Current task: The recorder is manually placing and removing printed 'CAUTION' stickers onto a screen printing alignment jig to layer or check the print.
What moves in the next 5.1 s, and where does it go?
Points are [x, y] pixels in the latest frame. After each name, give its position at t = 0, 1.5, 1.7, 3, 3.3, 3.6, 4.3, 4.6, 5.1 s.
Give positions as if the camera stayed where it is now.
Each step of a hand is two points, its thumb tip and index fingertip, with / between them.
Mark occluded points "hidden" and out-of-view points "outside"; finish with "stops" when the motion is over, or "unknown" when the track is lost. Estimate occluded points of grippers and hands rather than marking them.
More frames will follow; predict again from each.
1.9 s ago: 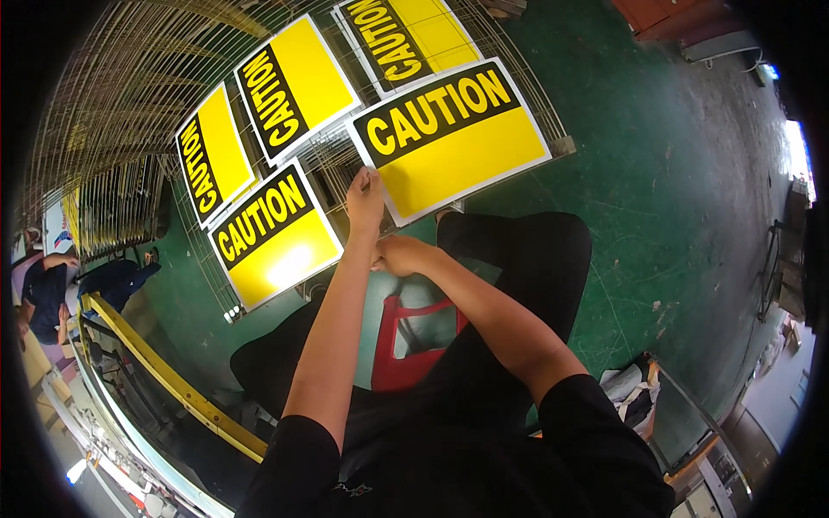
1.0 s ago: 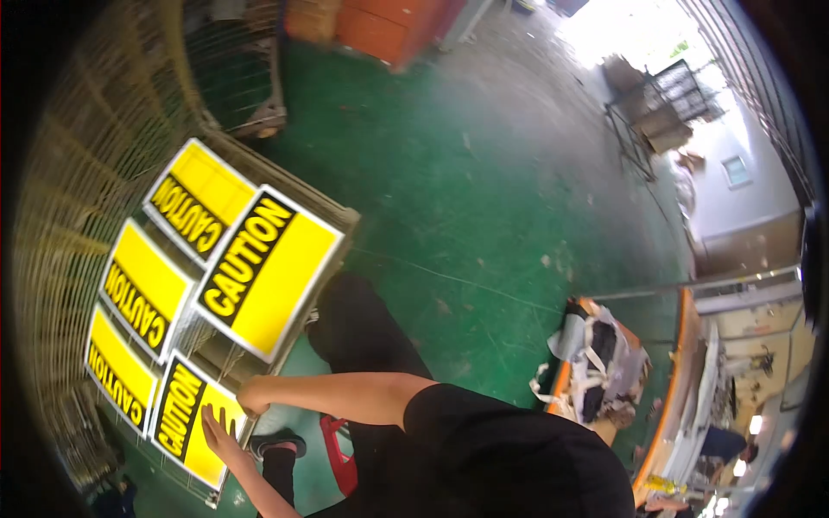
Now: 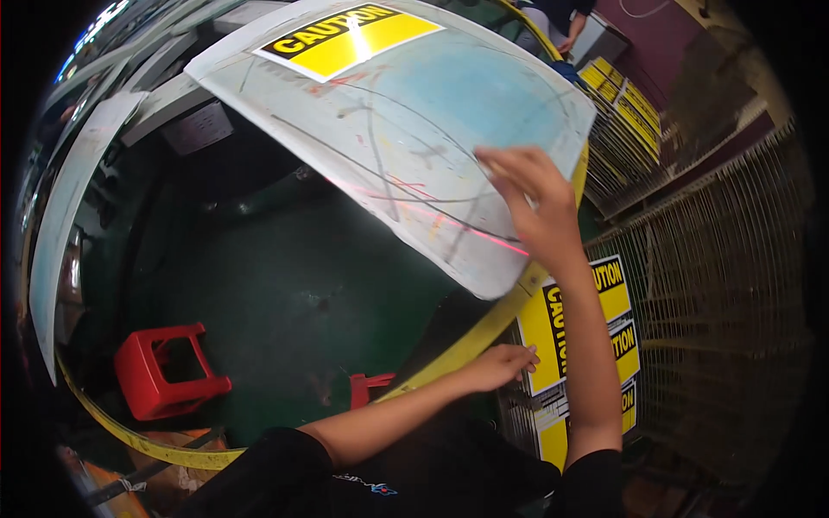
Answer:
yellow CAUTION sign: [350, 39] [370, 17] [372, 38] [600, 272] [615, 370] [632, 426] [620, 428] [622, 416] [622, 416]
small wooden-handled pick tool: [492, 168] [395, 22] [438, 47] [535, 377] hidden hidden hidden hidden hidden
left hand: [534, 348]/[536, 364] [532, 356]/[541, 367] [529, 347]/[541, 360] [599, 330]/[591, 302] [617, 378]/[613, 372] [611, 441]/[613, 425] [599, 449]/[603, 443] [592, 458]/[590, 451] [571, 382]/[573, 362]
right hand: [503, 179]/[491, 155] [395, 26]/[379, 18] [453, 62]/[431, 44] [525, 389]/[528, 373] [512, 383]/[515, 370] [506, 366]/[511, 356] [500, 388]/[501, 377] [501, 390]/[502, 379] [473, 380]/[470, 373]

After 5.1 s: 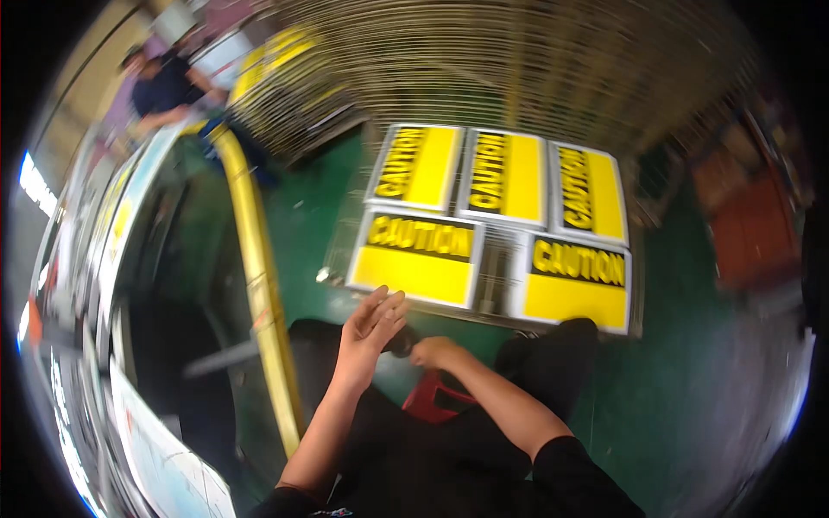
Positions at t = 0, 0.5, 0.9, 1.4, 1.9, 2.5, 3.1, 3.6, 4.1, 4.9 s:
yellow CAUTION sign: hidden [131, 329] [131, 329] [131, 329] [128, 335] [104, 316] [196, 360] [244, 350] [214, 298] [197, 278]
wire drying rack shelf: [518, 65] [518, 65] [518, 65] [518, 65] [518, 65] [518, 65] [518, 65] [518, 65] [557, 30] [508, 230]
small wooden-handled pick tool: hidden hidden [158, 352] [142, 347] [139, 346] hidden hidden hidden hidden hidden
left hand: [398, 314]/[394, 289] [288, 363]/[299, 340] [301, 356]/[311, 335] [301, 347]/[311, 326] [292, 348]/[310, 325] [286, 353]/[304, 332] [284, 410]/[285, 372] [302, 402]/[288, 378] [276, 378]/[253, 353] [211, 381]/[192, 345]
right hand: [424, 360]/[418, 358] [414, 329]/[406, 323] [163, 353]/[153, 349] [143, 353]/[141, 350] [140, 348]/[138, 351] [82, 316]/[79, 316] [272, 362]/[242, 363] [424, 318]/[405, 300] outside [519, 312]/[521, 314]

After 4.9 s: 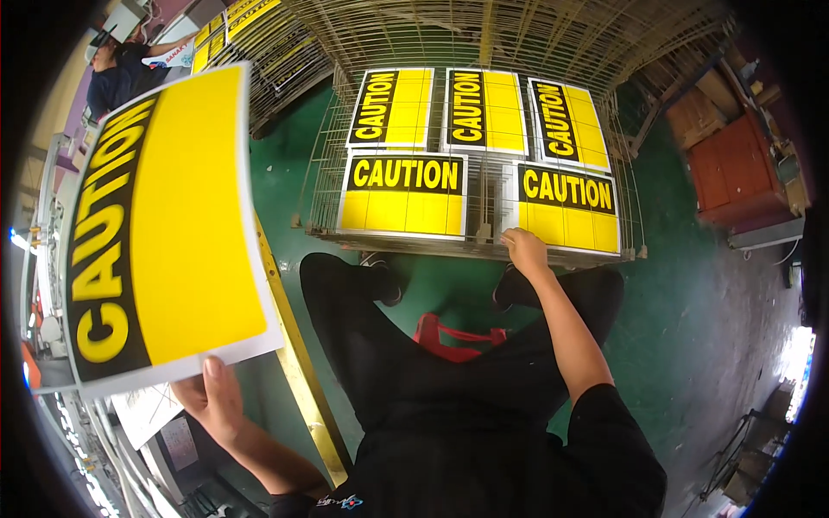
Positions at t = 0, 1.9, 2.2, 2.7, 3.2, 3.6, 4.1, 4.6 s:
yellow CAUTION sign: [168, 233] [405, 192] [380, 218] stops
yellow CAUTION sign: hidden [109, 365] [109, 365] [109, 365] [109, 365] [109, 365] [109, 376] [83, 355]
wire drying rack shelf: [477, 162] [463, 181] stops
small wooden-handled pick tool: hidden [554, 210] [526, 198] [416, 182] [123, 359] [128, 365] [122, 366] hidden
left hand: [203, 364]/[174, 328] [337, 201]/[334, 201] [292, 204]/[287, 202] [327, 295]/[339, 278] [365, 291]/[367, 277] [373, 288]/[375, 274] [367, 286]/[372, 273] [348, 287]/[354, 270]
right hand: [504, 237]/[506, 239] [544, 205]/[539, 207] [523, 192]/[518, 195] [412, 190]/[412, 177] [127, 366]/[123, 363] [131, 372]/[129, 366] [123, 373]/[122, 376] [66, 346]/[64, 347]

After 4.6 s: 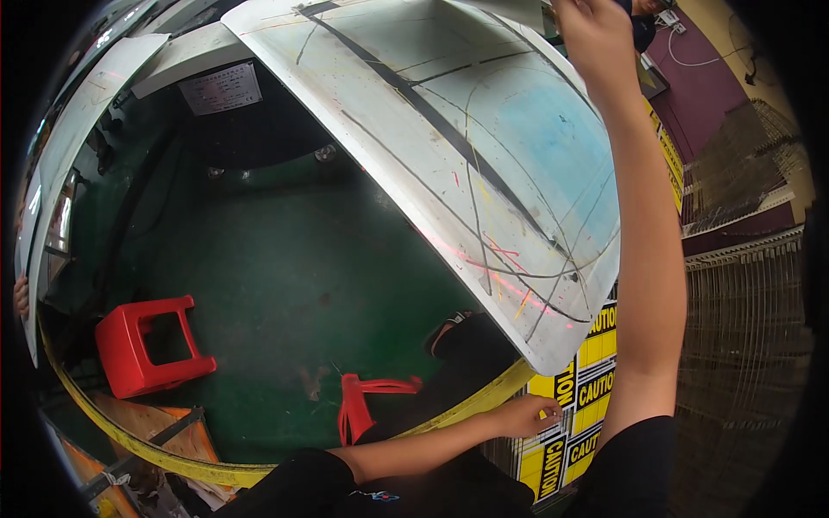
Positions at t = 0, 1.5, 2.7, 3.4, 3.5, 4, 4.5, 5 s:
yellow CAUTION sign: [505, 10] [619, 457] [542, 475] stops
small wooden-handled pick tool: hidden [532, 417] hidden hidden hidden hidden [614, 346] [458, 100]
left hand: [557, 419]/[560, 413] [611, 424]/[605, 420] [541, 439]/[532, 440] [539, 438]/[531, 432] [539, 438]/[532, 432] [571, 408]/[565, 403] [558, 399]/[552, 399] [544, 410]/[538, 411]
right hand: outside [516, 425]/[522, 416] [487, 432]/[486, 430] [490, 430]/[488, 430] [488, 430]/[485, 431] [505, 418]/[504, 408] [605, 348]/[613, 338] [446, 103]/[447, 94]

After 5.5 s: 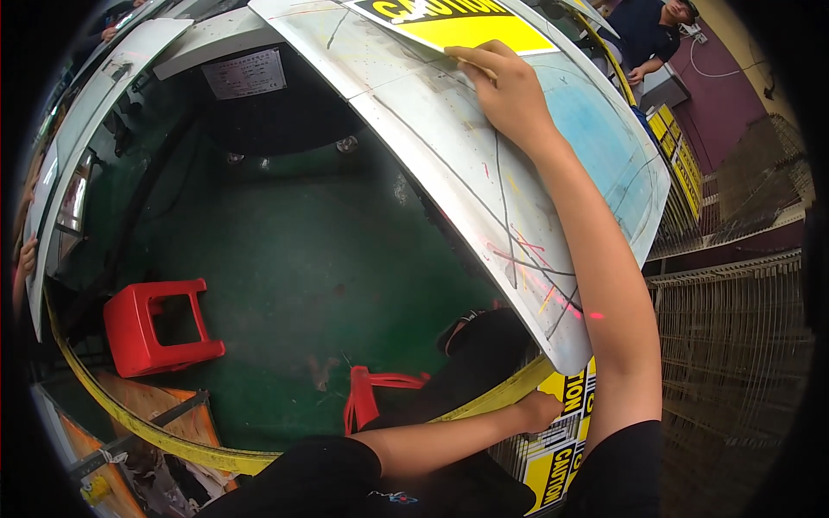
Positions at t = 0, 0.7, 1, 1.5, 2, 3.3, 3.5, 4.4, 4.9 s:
yellow CAUTION sign: [453, 22] [575, 101] [605, 295] [626, 353] [621, 350] [612, 347] stops
small wooden-handled pick tool: [474, 69] hidden hidden hidden hidden hidden hidden [610, 169] [482, 85]
left hand: [549, 417]/[549, 415] [586, 414]/[594, 392] [573, 403]/[564, 360] [616, 406]/[620, 383] [614, 361]/[613, 354] [567, 378]/[561, 376] [549, 394]/[545, 390] [575, 393]/[559, 411] [585, 390]/[569, 411]
right hand: [467, 67]/[456, 56] [679, 219]/[677, 196] [627, 413]/[636, 403] [569, 447]/[585, 441] [537, 426]/[541, 417] [532, 426]/[535, 419] [534, 421]/[536, 413] [597, 168]/[593, 149] [472, 86]/[463, 78]

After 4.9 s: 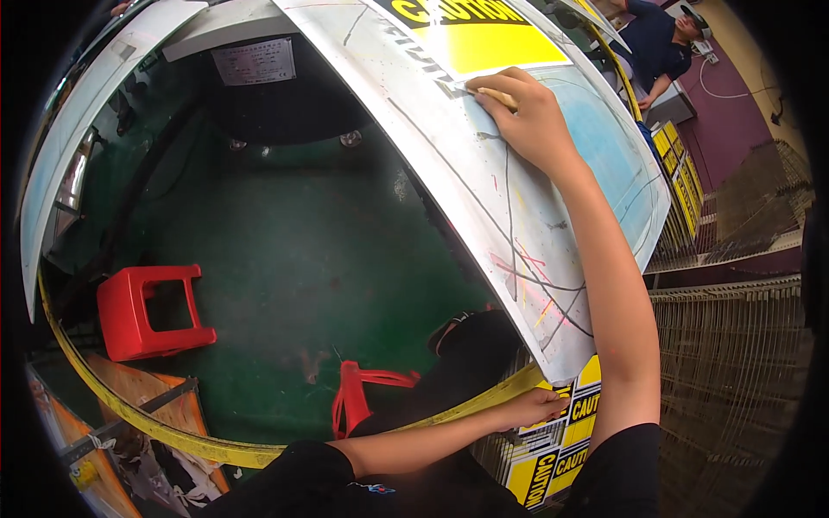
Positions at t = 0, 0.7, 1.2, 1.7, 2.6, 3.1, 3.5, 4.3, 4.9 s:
yellow CAUTION sign: [473, 31] [493, 15] [584, 46] [571, 310] [610, 434] [606, 436] [606, 438] [600, 430] [598, 428]
small wooden-handled pick tool: [494, 96] [533, 26] hidden hidden hidden hidden hidden hidden hidden
left hand: [571, 399]/[554, 418] [570, 395]/[556, 414] [569, 399]/[560, 414] [557, 424]/[553, 396] [596, 441]/[591, 442] [594, 438]/[589, 440] [594, 437]/[589, 439] [576, 426]/[568, 424] [434, 445]/[419, 436]
right hand: [484, 96]/[475, 88] [528, 17]/[522, 8] [670, 82]/[659, 62] [591, 429]/[598, 423] [510, 423]/[510, 415] [510, 426]/[509, 419] [511, 428]/[510, 420] [510, 427]/[508, 419] [501, 451]/[500, 445]

